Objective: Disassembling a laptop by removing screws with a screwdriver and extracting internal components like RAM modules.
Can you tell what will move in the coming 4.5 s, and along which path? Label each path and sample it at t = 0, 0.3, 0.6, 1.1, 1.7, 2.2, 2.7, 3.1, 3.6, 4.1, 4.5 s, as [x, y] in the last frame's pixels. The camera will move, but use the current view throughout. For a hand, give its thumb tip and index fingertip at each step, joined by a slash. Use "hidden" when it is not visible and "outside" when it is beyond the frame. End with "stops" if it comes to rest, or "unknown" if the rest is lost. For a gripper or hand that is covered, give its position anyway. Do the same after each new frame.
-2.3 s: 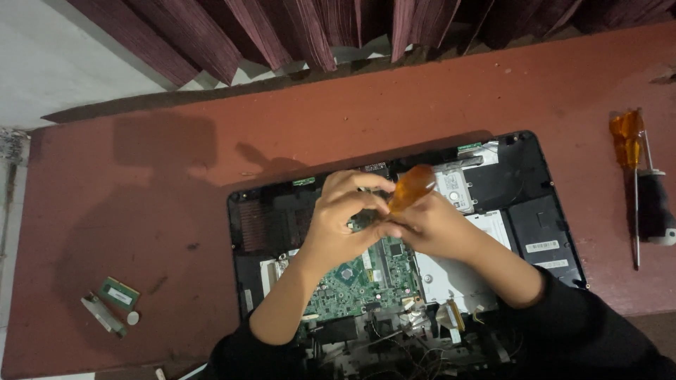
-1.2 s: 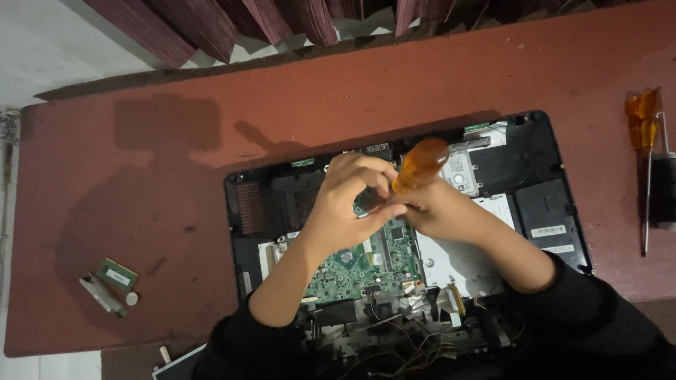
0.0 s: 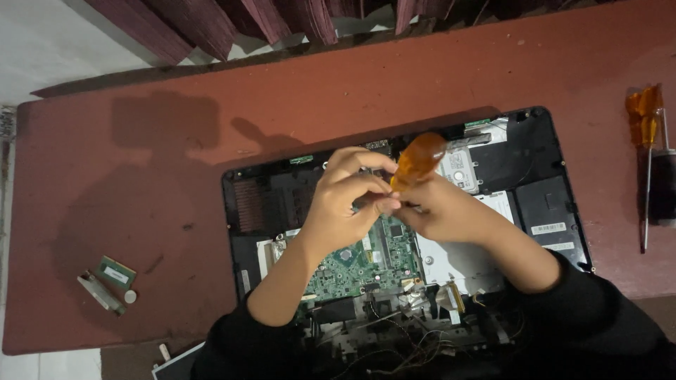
orange-handled screwdriver: [408, 174] [406, 190] [416, 176] [414, 180] [403, 191] [418, 183] [414, 174] [404, 172] [398, 174] [411, 180] [398, 196]
left hand: [406, 202]/[389, 198] [409, 213]/[391, 200] [401, 197]/[392, 198] [400, 201]/[394, 196] [404, 208]/[386, 202] [403, 200]/[398, 196] [401, 198]/[396, 195] [400, 198]/[390, 199] [401, 198]/[389, 196] [406, 205]/[398, 197] [412, 214]/[390, 201]

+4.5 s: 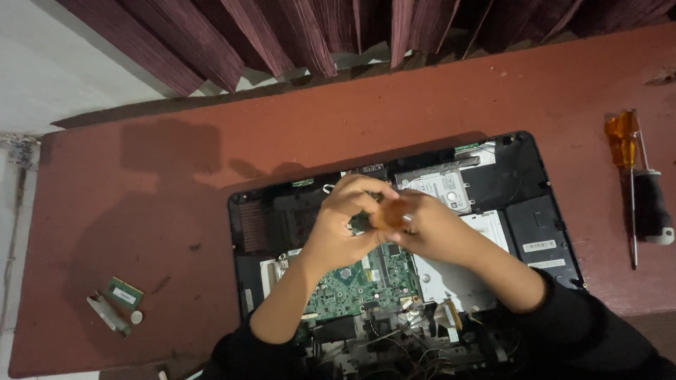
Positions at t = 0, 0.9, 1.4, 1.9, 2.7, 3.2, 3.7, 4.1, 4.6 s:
orange-handled screwdriver: [391, 216] [404, 202] [406, 203] [416, 178] [409, 189] [405, 201] [429, 194] [486, 153] [504, 134]
left hand: [403, 232]/[383, 221] [395, 222]/[392, 216] [357, 198]/[367, 183] [375, 216]/[375, 184] [361, 215]/[377, 184] [365, 208]/[376, 182] [387, 217]/[376, 180] [389, 224]/[377, 193] [393, 209]/[376, 185]
right hand: [387, 233]/[388, 234] [384, 237]/[382, 234] [381, 229]/[378, 229] [377, 223]/[397, 232] [379, 222]/[392, 231] [382, 227]/[375, 229] [391, 223]/[384, 219] [428, 169]/[416, 176] [470, 138]/[459, 149]

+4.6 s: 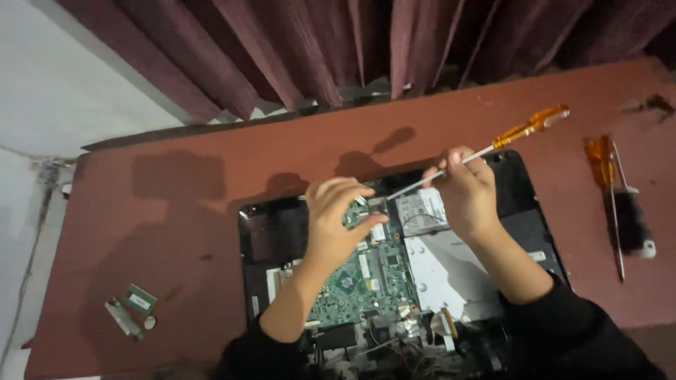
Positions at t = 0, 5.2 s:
left hand: [387, 217]/[372, 194] [181, 307]/[179, 295]

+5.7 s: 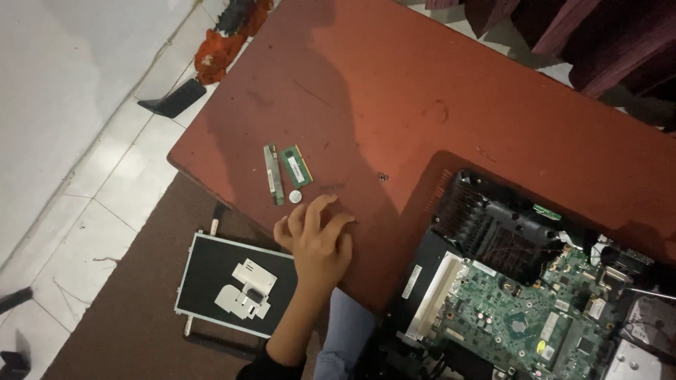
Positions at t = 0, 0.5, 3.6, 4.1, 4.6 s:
left hand: [333, 225]/[351, 221] [346, 228]/[347, 226] [329, 232]/[347, 206] [328, 228]/[343, 210] [331, 232]/[331, 210]

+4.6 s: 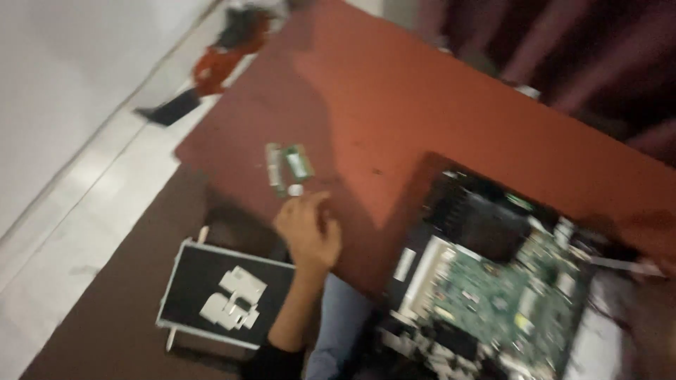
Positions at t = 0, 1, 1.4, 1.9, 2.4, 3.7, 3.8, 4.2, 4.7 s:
small wireless card with white label: [565, 283] [565, 283] [565, 283] [565, 283] [570, 283] [580, 279] stops
left hand: [330, 217]/[330, 197] [543, 274]/[555, 266] [559, 283]/[571, 268] [547, 277]/[578, 269] [545, 273]/[585, 273] [542, 264]/[562, 261] [550, 278]/[572, 283] [577, 288]/[576, 293] [575, 278]/[568, 285]
right hand: [620, 283]/[637, 285] outside/[656, 312] outside/[661, 308] outside/[650, 301] outside/[647, 302] outside/[645, 299] stops

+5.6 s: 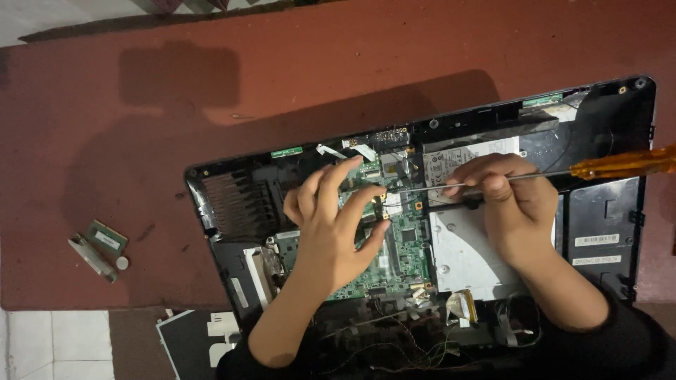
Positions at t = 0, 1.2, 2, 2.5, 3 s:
small wireless card with white label: [391, 205] [352, 232] [22, 341] [62, 281] [48, 291]
left hand: [384, 219]/[380, 196] [349, 242]/[335, 225] [55, 327]/[18, 341] [102, 272]/[67, 289] [28, 323]/[20, 320]

